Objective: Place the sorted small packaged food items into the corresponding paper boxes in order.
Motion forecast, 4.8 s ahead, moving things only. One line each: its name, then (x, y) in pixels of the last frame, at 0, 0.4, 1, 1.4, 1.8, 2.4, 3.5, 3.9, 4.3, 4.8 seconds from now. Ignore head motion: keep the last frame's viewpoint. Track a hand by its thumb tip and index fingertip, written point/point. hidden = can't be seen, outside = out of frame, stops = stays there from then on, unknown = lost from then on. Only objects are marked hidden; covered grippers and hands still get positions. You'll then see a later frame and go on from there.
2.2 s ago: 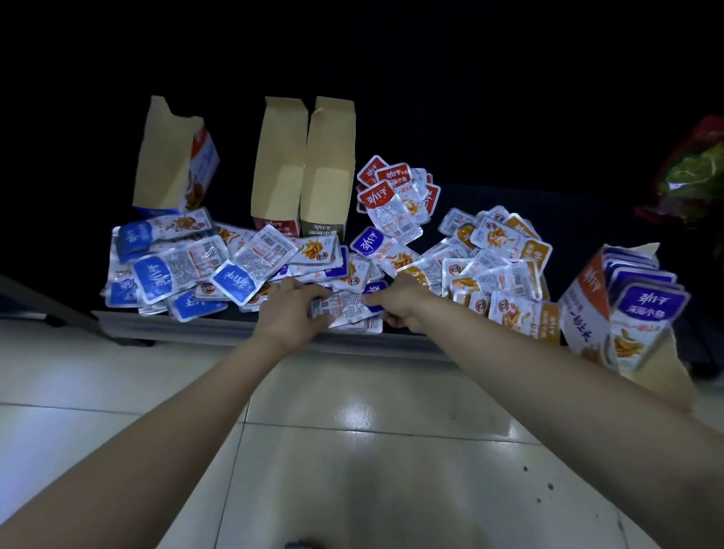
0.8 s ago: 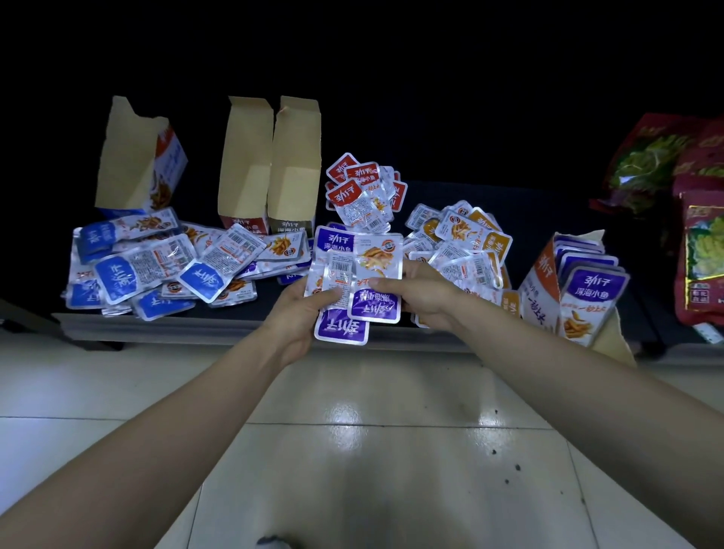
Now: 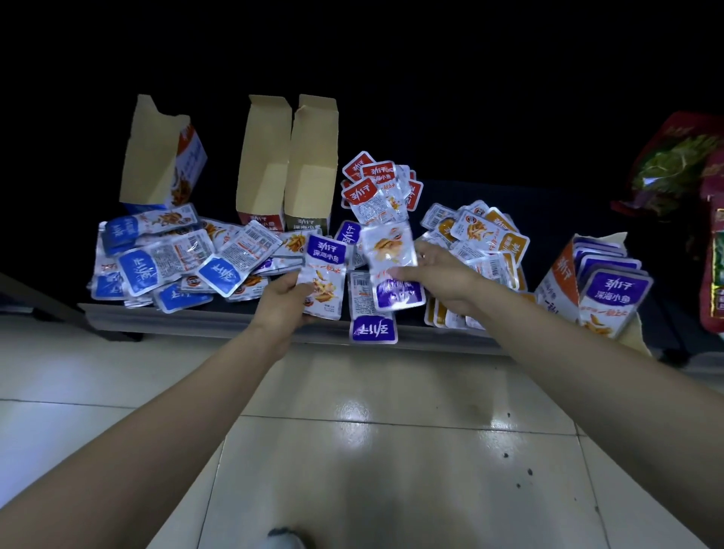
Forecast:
bunch of purple snack packets: (356, 277) (364, 300) (343, 302) (314, 299) (308, 296) (345, 299) (595, 259) (639, 293) (618, 319) (621, 324)
purple and orange paper box: (590, 300) (590, 300) (590, 300) (590, 300) (590, 300) (590, 300) (590, 300) (621, 354) (612, 344) (607, 343)
left hand: (314, 283)/(321, 275) (341, 285)/(348, 284) (340, 298)/(342, 293) (305, 291)/(286, 253) (296, 285)/(310, 264) (336, 292)/(337, 274) (578, 261)/(578, 222) (607, 318)/(596, 264) (595, 321)/(594, 255) (605, 326)/(593, 256)
right hand: (389, 273)/(390, 255) (382, 311)/(377, 299) (364, 272)/(367, 257) (368, 335)/(373, 298) (420, 259)/(405, 244) (396, 282)/(374, 270) (583, 262)/(566, 237) (627, 297)/(646, 267) (600, 321)/(661, 280) (612, 322)/(654, 270)

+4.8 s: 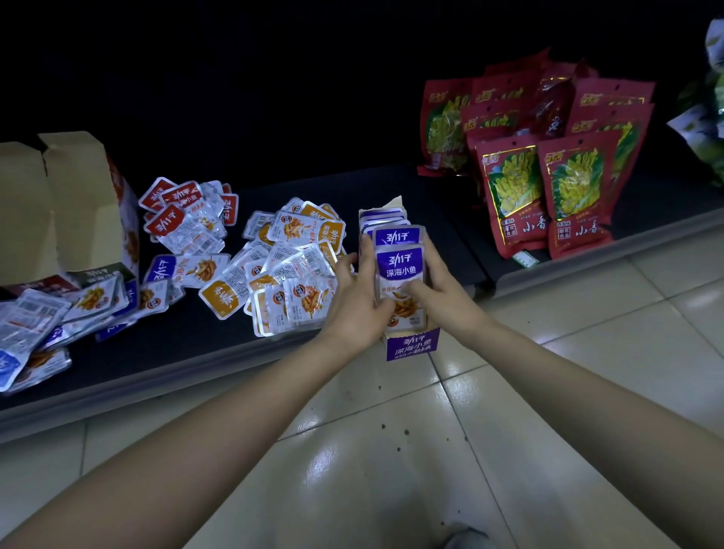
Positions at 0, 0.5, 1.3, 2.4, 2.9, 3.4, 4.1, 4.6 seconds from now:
bunch of purple snack packets: (93, 303) (93, 303) (93, 303) (81, 304) (165, 278) (175, 323) (197, 296) (197, 288)
bunch of purple snack packets: (154, 291) (154, 291) (154, 291) hidden (111, 301) (125, 305) stops
purple and orange paper box: (404, 300) (403, 300) (394, 274) stops
left hand: (392, 287)/(365, 228) (388, 288)/(370, 223) (379, 286)/(338, 225) (40, 373)/(22, 332) (92, 310)/(103, 308) (170, 317)/(166, 298) (144, 321)/(142, 301) (151, 345)/(153, 316)
right hand: (400, 281)/(422, 225) (405, 282)/(412, 224) (398, 262)/(428, 207) (82, 306)/(106, 304) (186, 283)/(192, 276) (166, 300)/(196, 306) (211, 291)/(216, 281) (183, 271)/(222, 250)

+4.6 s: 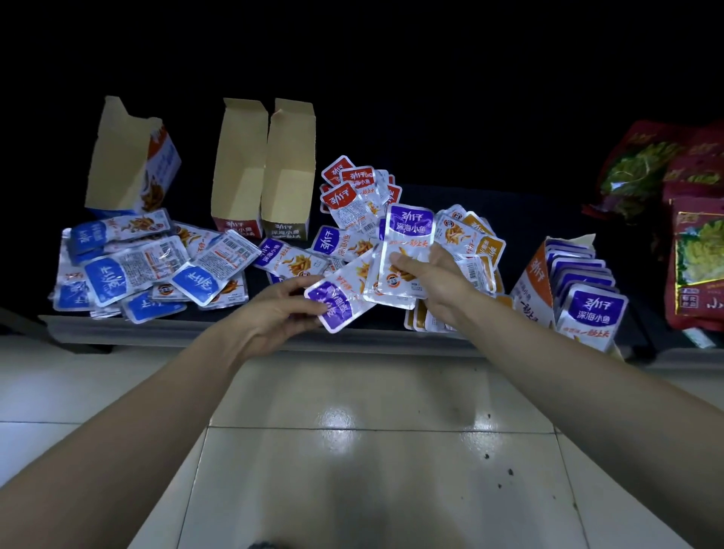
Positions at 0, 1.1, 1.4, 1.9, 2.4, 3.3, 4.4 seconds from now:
bunch of purple snack packets: (385, 268) (549, 262) (638, 315) (602, 332) (618, 340) (604, 325) (604, 325)
bunch of purple snack packets: (294, 260) (294, 260) (294, 260) (294, 260) (294, 260) (294, 260) (315, 291)
purple and orange paper box: (565, 300) (565, 300) (571, 344) (563, 335) (583, 337) (572, 308) (572, 308)
left hand: (328, 307)/(330, 281) (544, 222)/(530, 219) (605, 314)/(587, 267) (571, 341)/(562, 284) (593, 337)/(579, 263) (346, 275)/(357, 267) (290, 291)/(272, 255)
right hand: (381, 250)/(397, 238) (534, 252)/(534, 238) (627, 313)/(642, 284) (593, 335)/(619, 294) (611, 331)/(661, 274) (418, 259)/(405, 237) (303, 301)/(323, 285)

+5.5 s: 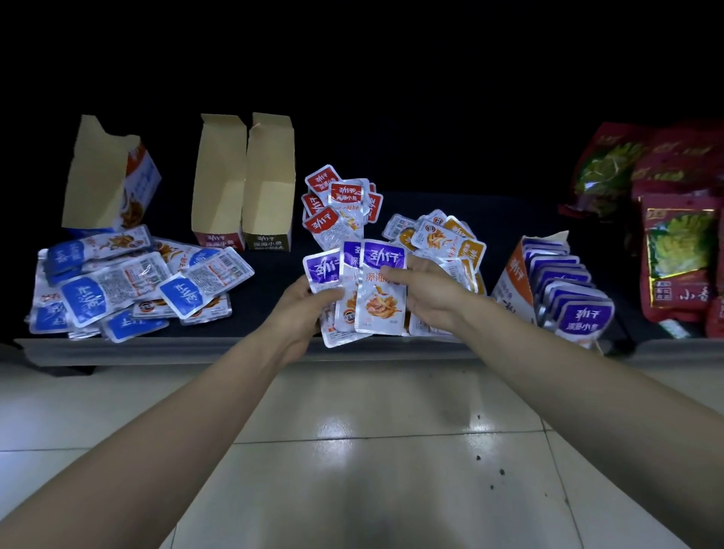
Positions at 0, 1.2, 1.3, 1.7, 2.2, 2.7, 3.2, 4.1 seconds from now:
bunch of purple snack packets: (362, 291) (370, 293) (368, 289) (364, 293) (475, 287) (614, 319) (594, 323) (568, 334)
purple and orange paper box: (544, 297) (544, 297) (544, 297) (544, 297) (544, 297) (559, 326) (554, 325) (557, 319)
left hand: (346, 292)/(346, 276) (340, 262)/(371, 273) (333, 268)/(354, 277) (340, 262)/(361, 273) (464, 235)/(459, 254) (566, 343)/(535, 297) (549, 340)/(535, 300) (540, 330)/(535, 285)
right hand: (377, 273)/(373, 266) (381, 275)/(373, 271) (394, 269)/(386, 265) (379, 276)/(370, 268) (466, 263)/(450, 259) (617, 307)/(632, 286) (597, 310)/(618, 289) (582, 335)/(613, 292)

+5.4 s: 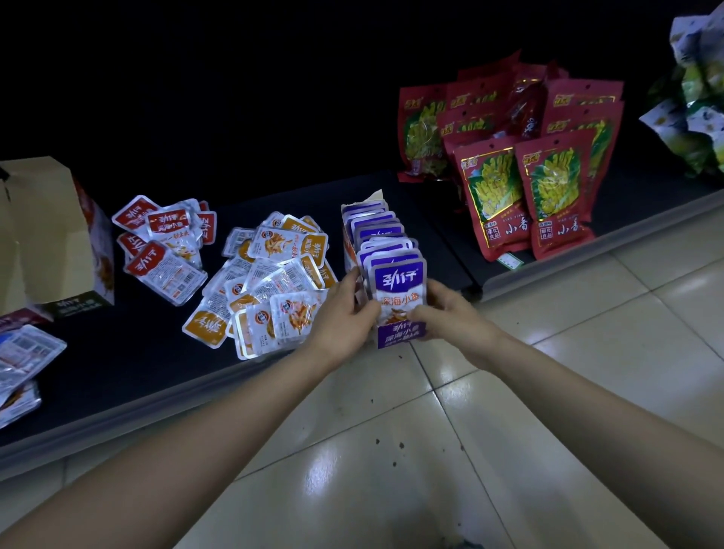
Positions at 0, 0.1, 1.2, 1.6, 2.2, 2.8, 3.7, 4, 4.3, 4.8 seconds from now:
bunch of purple snack packets: (397, 288) (405, 270) (392, 200) stops
purple and orange paper box: (384, 276) (389, 261) (375, 186) stops
bunch of orange snack packets: (281, 319) (281, 319) (281, 319) (281, 319) (274, 305) (259, 316) (297, 290) (304, 288) (295, 299) (255, 300)
left hand: (389, 295)/(373, 265) (394, 278)/(380, 249) (364, 220)/(369, 206) (291, 256)/(296, 247) (239, 339)/(234, 303) (217, 323)/(218, 305) (276, 307)/(286, 293) (268, 317)/(269, 299) (279, 325)/(272, 297) (217, 327)/(219, 295)
right hand: (403, 311)/(403, 283) (409, 289)/(407, 267) (402, 225)/(412, 214) (322, 300)/(332, 274) (296, 305)/(315, 268) (281, 323)/(279, 273) (292, 278)/(292, 267) (328, 275)/(327, 263) (302, 288)/(302, 276) (261, 285)/(264, 267)

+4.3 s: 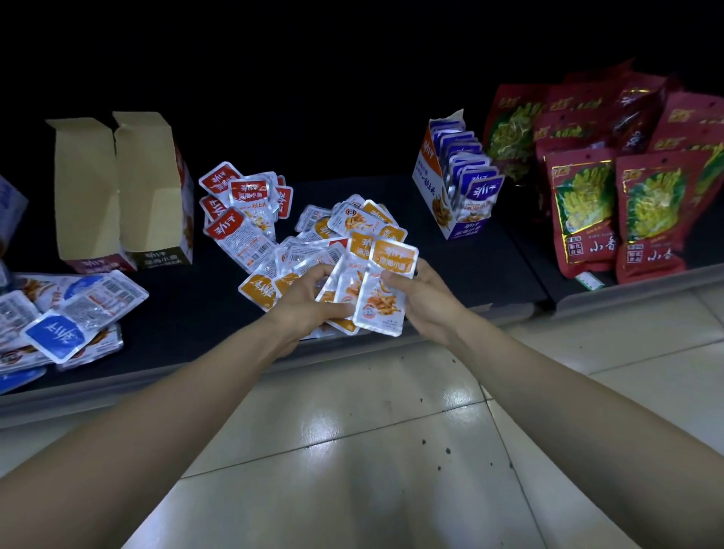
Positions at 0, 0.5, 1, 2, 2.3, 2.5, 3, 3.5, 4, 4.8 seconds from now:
bunch of orange snack packets: (370, 285) (336, 280) (267, 233) (155, 240) (151, 257) (158, 275) (216, 298) (180, 247) (189, 263) (177, 297)
paper box with dark brown front: (153, 190) (153, 190) (153, 190) (153, 190) (153, 190) (153, 190) (153, 190) (153, 190) (143, 193) (153, 260)
left hand: (356, 308)/(350, 279) (298, 300)/(299, 269) (186, 249)/(188, 233) (30, 224)/(38, 227) (49, 232)/(65, 232) (65, 248)/(74, 257) (60, 282)/(83, 247) (7, 270)/(21, 239) (55, 220)/(75, 212) (96, 273)/(99, 250)
right hand: (380, 275)/(380, 263) (343, 266)/(344, 248) (265, 209)/(269, 200) (149, 214)/(139, 212) (107, 232)/(123, 219) (92, 257)/(124, 236) (143, 277)/(168, 272) (119, 231)/(140, 215) (126, 242)/(125, 225) (102, 272)/(93, 263)

